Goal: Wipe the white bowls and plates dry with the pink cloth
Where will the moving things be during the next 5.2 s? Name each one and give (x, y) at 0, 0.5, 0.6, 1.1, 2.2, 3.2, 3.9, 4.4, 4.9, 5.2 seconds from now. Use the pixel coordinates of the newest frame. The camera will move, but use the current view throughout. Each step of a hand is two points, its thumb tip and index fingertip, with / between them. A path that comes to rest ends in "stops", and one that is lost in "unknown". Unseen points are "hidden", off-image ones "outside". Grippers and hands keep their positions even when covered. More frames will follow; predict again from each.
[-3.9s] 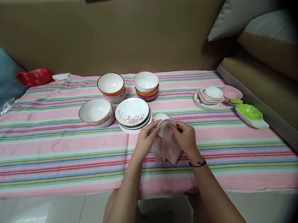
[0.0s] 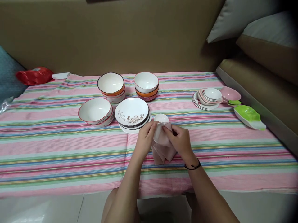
small white dish: (162, 132) (165, 124) (164, 126) (164, 126) (161, 134) (162, 133) (162, 128) (166, 130) (160, 126) (159, 123)
left hand: (157, 123)/(162, 124) (159, 125)/(159, 121) (157, 124)/(159, 121) (157, 123)/(158, 121) (158, 123)/(160, 130) (158, 123)/(161, 131) (160, 125)/(161, 122) (161, 129)/(162, 125) (155, 124)/(154, 125) (153, 123)/(152, 122)
right hand: (164, 128)/(173, 137) (171, 124)/(175, 132) (169, 125)/(175, 133) (169, 125)/(174, 135) (165, 130)/(171, 138) (167, 128)/(174, 137) (168, 127)/(174, 134) (175, 125)/(179, 136) (154, 141)/(151, 129) (155, 142)/(153, 130)

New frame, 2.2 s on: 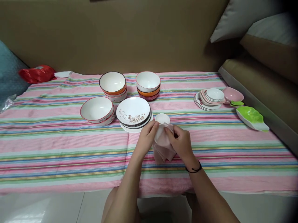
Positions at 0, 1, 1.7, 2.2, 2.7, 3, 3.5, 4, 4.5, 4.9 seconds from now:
small white dish: (162, 133) (164, 133) (164, 127) (167, 130) (162, 126) (160, 123) (157, 124) stops
pink cloth: (164, 147) (166, 148) (166, 145) (167, 146) (162, 146) (161, 146) (158, 143) stops
left hand: (159, 122)/(161, 129) (159, 123)/(162, 131) (162, 125)/(163, 122) (163, 128)/(163, 125) (157, 124)/(156, 125) (154, 123)/(154, 122) (152, 123)/(153, 125) (154, 124)/(155, 126) (153, 126)/(154, 127) (154, 127)/(154, 127)
right hand: (167, 129)/(173, 137) (168, 128)/(175, 136) (170, 127)/(175, 134) (176, 125)/(181, 136) (156, 141)/(153, 128) (157, 141)/(154, 129) (156, 142)/(154, 130) (152, 146)/(149, 131) (153, 143)/(152, 129) (152, 143)/(152, 127)

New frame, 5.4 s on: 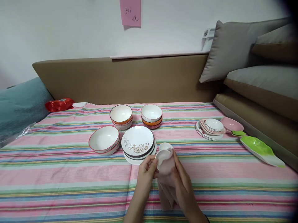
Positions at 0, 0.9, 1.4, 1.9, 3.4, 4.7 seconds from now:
small white dish: (164, 160) (171, 169) (173, 168) (189, 201) (179, 218) outside
pink cloth: (167, 179) (172, 186) (173, 187) (186, 204) (177, 219) (180, 219)
left hand: (160, 159)/(161, 160) (170, 166)/(170, 167) (170, 168)/(170, 169) (188, 207)/(181, 191) outside outside
right hand: (172, 168)/(173, 152) (176, 161)/(174, 155) (177, 164)/(175, 151) (196, 192)/(193, 179) outside/(183, 212) outside

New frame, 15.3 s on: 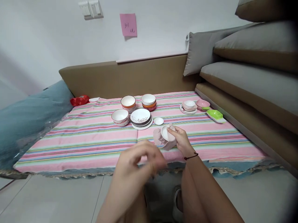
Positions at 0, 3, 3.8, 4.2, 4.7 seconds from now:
small white dish: (168, 133) (169, 134) (163, 135) (157, 140) (158, 138)
pink cloth: (164, 140) (171, 141) (168, 143) (162, 144) (164, 145)
left hand: (169, 158)/(164, 169) (164, 135)/(162, 131) (159, 136)/(161, 136) (153, 134)/(156, 137) (153, 135)/(156, 134)
right hand: (167, 129)/(168, 127) (169, 129)/(171, 128) (164, 130)/(163, 128) (160, 133)/(164, 140) (161, 133)/(161, 137)

